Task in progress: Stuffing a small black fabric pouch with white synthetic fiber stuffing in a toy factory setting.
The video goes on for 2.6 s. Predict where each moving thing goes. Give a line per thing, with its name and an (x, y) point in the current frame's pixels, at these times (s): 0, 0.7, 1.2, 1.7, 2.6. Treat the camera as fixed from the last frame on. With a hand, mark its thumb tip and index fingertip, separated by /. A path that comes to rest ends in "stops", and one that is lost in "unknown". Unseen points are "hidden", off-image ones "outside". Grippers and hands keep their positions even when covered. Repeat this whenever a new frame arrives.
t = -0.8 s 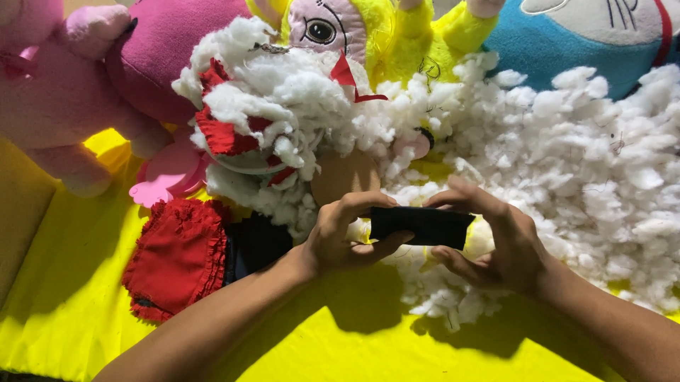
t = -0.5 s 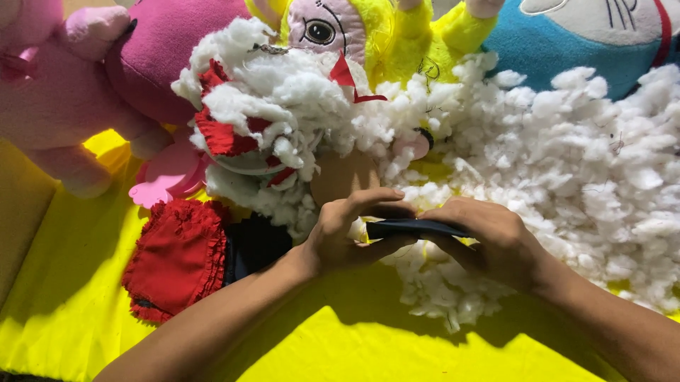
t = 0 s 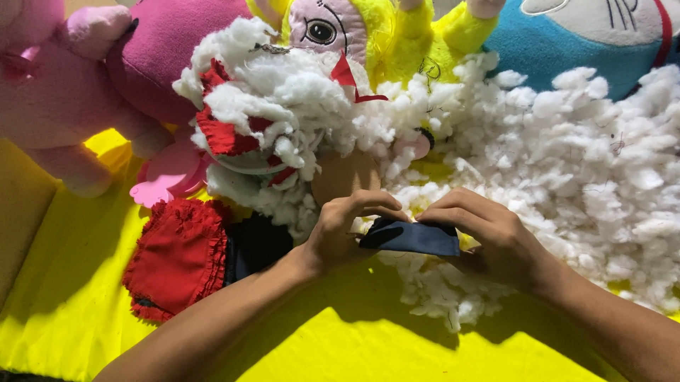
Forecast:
left hand: (398, 225)/(399, 202) (405, 224)/(407, 207) (404, 233)/(409, 222) (401, 234)/(410, 227) (408, 237)/(405, 203)
right hand: (431, 233)/(419, 216) (432, 221)/(424, 218) (439, 229)/(421, 217) (436, 237)/(423, 222) (444, 229)/(462, 203)

